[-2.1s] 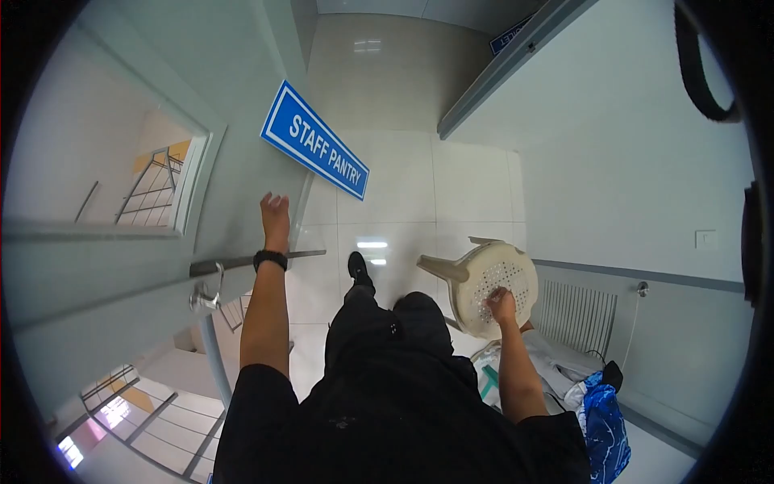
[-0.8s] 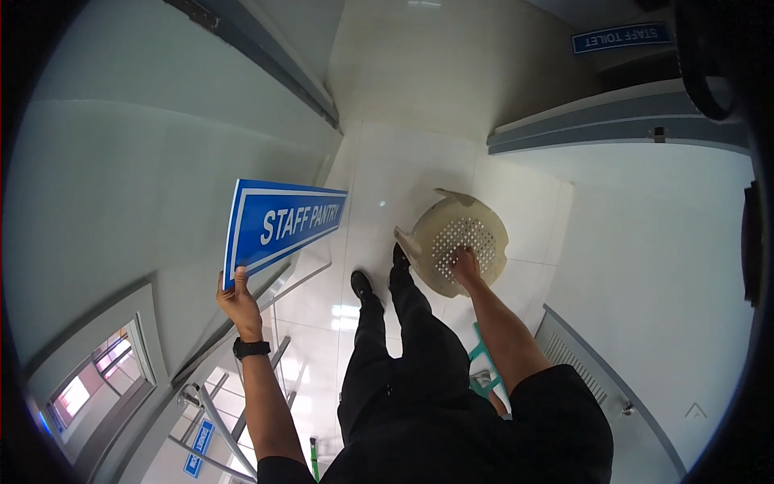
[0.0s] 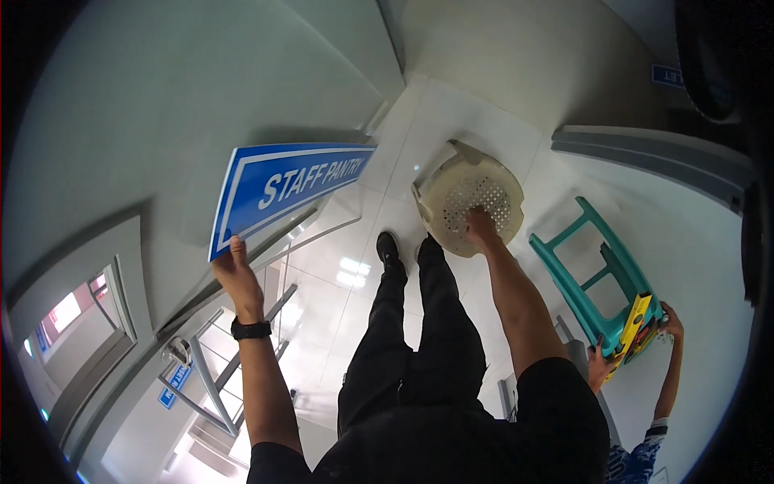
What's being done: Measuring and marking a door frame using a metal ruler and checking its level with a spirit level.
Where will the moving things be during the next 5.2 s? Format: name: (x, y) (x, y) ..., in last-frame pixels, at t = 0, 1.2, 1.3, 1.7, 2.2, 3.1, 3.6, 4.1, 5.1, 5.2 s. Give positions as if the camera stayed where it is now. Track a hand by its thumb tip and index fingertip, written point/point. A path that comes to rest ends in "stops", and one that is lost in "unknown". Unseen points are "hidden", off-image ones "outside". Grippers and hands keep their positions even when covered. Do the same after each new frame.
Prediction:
beige plastic stool: (469, 202) (459, 147) (459, 147) (459, 147) (459, 147) (459, 147) hidden hidden hidden hidden
blue STAFF PANTRY sign: (296, 185) (268, 135) (268, 135) (268, 135) (268, 135) hidden hidden hidden hidden hidden
long metal ruler: (272, 258) (258, 244) (262, 241) (237, 274) (418, 343) hidden hidden hidden hidden hidden
white and green cloth: (656, 332) (656, 332) (656, 332) (656, 332) (656, 332) (714, 305) hidden hidden hidden hidden
left hand: (232, 237)/(228, 229) (233, 248)/(240, 250) (242, 245)/(246, 244) (226, 280)/(234, 273) (429, 373)/(435, 342) unknown
right hand: (467, 231)/(468, 215) (491, 259)/(499, 251) (497, 274)/(505, 267) (543, 277)/(553, 269) (696, 374)/(711, 357) unknown

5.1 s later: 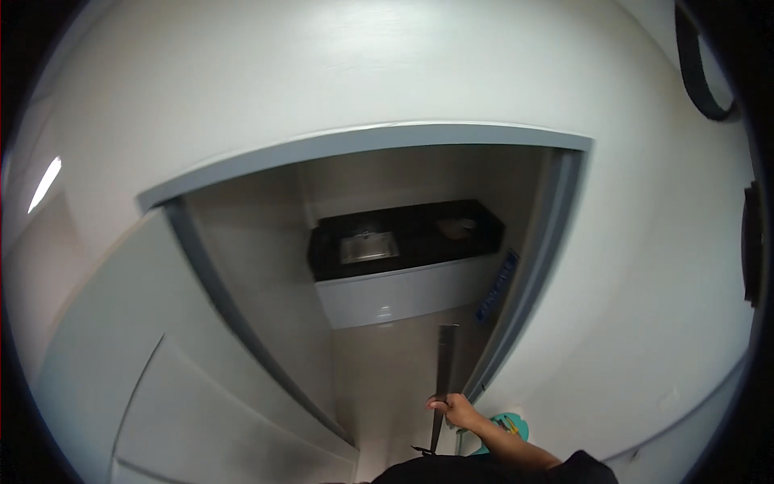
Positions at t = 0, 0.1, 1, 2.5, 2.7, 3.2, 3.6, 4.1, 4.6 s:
long metal ruler: (441, 390) (440, 387) (474, 380) (485, 379) (458, 366) (492, 267) (503, 246) (479, 232) (491, 241)
left hand: (355, 473)/(360, 467) (349, 459)/(355, 454) (397, 470)/(395, 462) (381, 464)/(377, 463) (379, 368)/(378, 359) (519, 208)/(541, 164) (508, 162)/(524, 113) (510, 172)/(520, 104) (499, 166)/(517, 112)
right hand: (431, 402)/(429, 403) (431, 403)/(427, 403) (455, 399)/(451, 403) (467, 392)/(463, 395) (449, 373)/(447, 375) (481, 311)/(478, 313) (483, 277)/(476, 294) (484, 274)/(471, 266) (470, 272)/(466, 271)

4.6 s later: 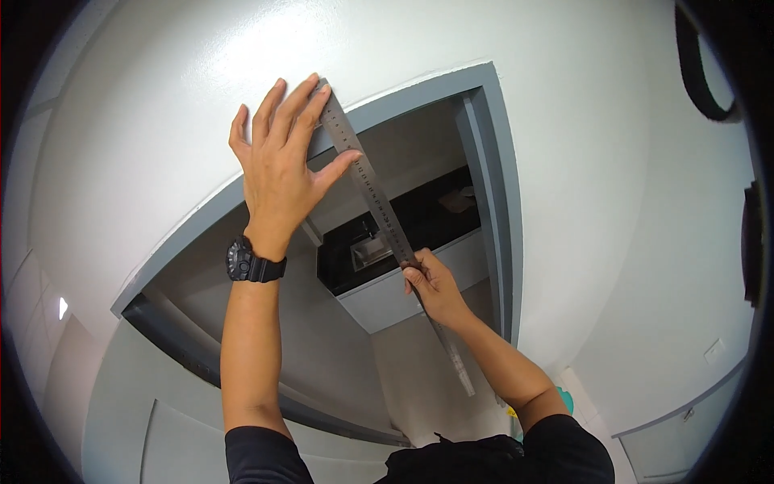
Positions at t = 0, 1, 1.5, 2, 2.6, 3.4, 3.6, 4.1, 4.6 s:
long metal ruler: (394, 236) (395, 232) (392, 232) (392, 230) (388, 225) (387, 222) (388, 222) (388, 219) (387, 227)
yellow pencil: hidden hidden hidden hidden (411, 229) (411, 226) (412, 226) (415, 223) (475, 118)
right hand: (404, 271)/(403, 269) (640, 328)/(648, 300) unknown

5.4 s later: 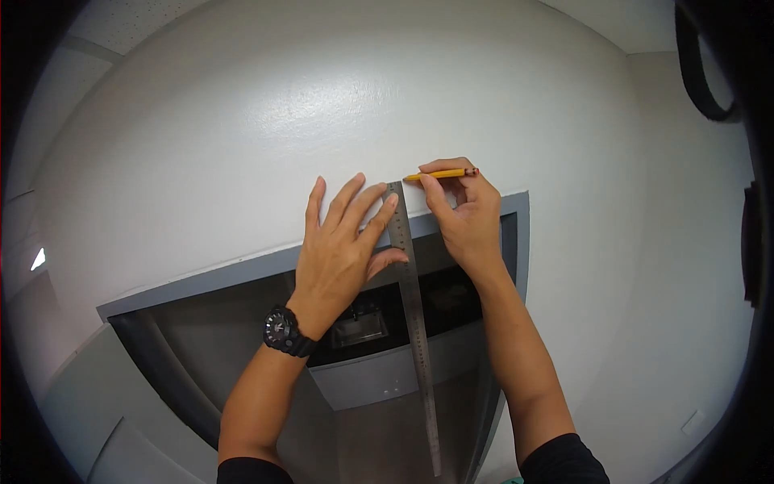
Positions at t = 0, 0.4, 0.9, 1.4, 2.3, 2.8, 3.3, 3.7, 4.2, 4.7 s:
long metal ruler: (417, 330) (417, 325) (415, 327) (412, 334) (201, 385) (195, 392) (191, 383) stops
yellow pencil: (441, 174) (427, 161) (426, 159) (329, 264) (224, 389) (172, 287) (141, 227) (144, 227) stops
left hand: (400, 259)/(397, 200) (405, 260)/(403, 200) (405, 260)/(402, 200) (408, 258)/(401, 201) (158, 322)/(171, 317) (163, 301)/(178, 303) (163, 301)/(177, 306) (161, 298)/(178, 302) stops
right hand: (427, 180)/(426, 172) (417, 169)/(418, 164) (415, 170)/(417, 167) (467, 286)/(463, 284) (216, 391)/(222, 388) (173, 290)/(158, 286) (138, 241)/(140, 227) (143, 245)/(143, 232) (147, 247)/(147, 233) (148, 249)/(147, 235)

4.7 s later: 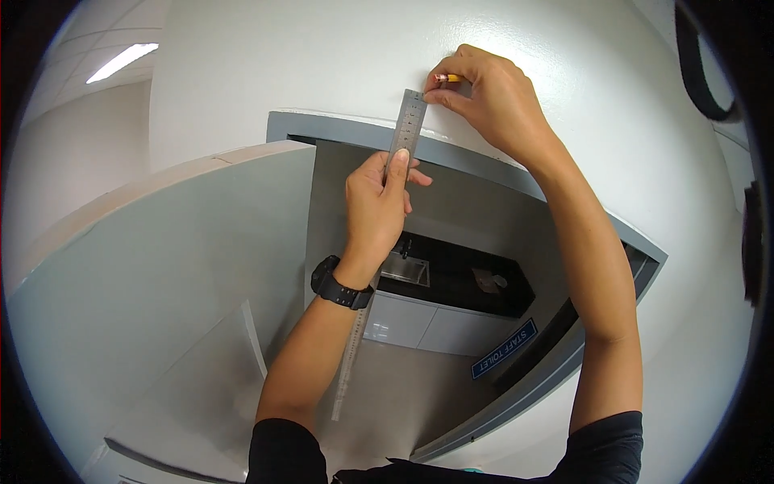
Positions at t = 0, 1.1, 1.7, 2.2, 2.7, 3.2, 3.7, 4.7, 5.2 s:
yellow pencil: (451, 79) (452, 79) (454, 77) (468, 42) (446, 57) (444, 59) (441, 62) (442, 59) (512, 71)
right hand: (432, 95)/(435, 81) (433, 95)/(436, 81) (436, 86)/(440, 77) (449, 28)/(440, 54) (422, 61)/(441, 77) (420, 64)/(439, 76) (417, 66)/(436, 76) (420, 64)/(438, 76) (493, 70)/(495, 91)

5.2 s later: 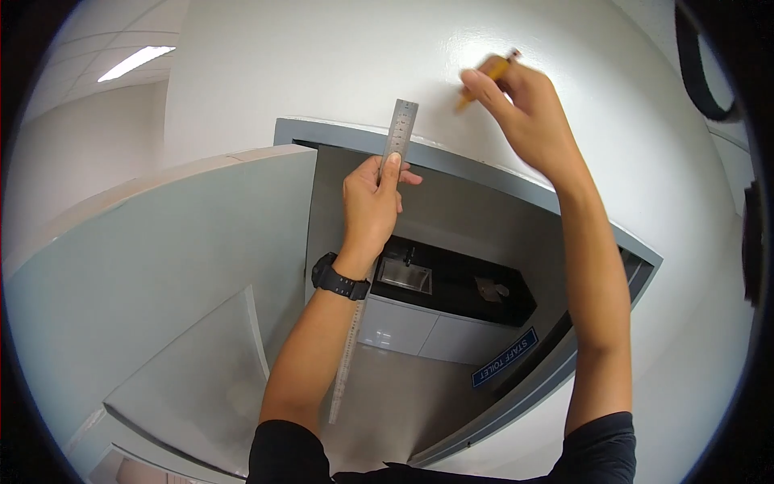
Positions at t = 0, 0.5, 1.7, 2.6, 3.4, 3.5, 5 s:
long metal ruler: (366, 272) (429, 339) (504, 300) (525, 232) (541, 229) (544, 231) (570, 231)
yellow pencil: (487, 80) hidden hidden hidden hidden hidden (609, 273)
left hand: (397, 152)/(408, 169) (448, 264)/(456, 272) (401, 233)/(410, 227) (432, 197)/(436, 186) (442, 186)/(446, 174) (436, 186)/(440, 174) (378, 154)/(381, 156)
right hand: (468, 80)/(474, 99) (435, 379)/(427, 375) (582, 349)/(584, 352) (635, 307)/(632, 305) (629, 278)/(623, 277) (627, 276)/(621, 277) (614, 253)/(605, 248)

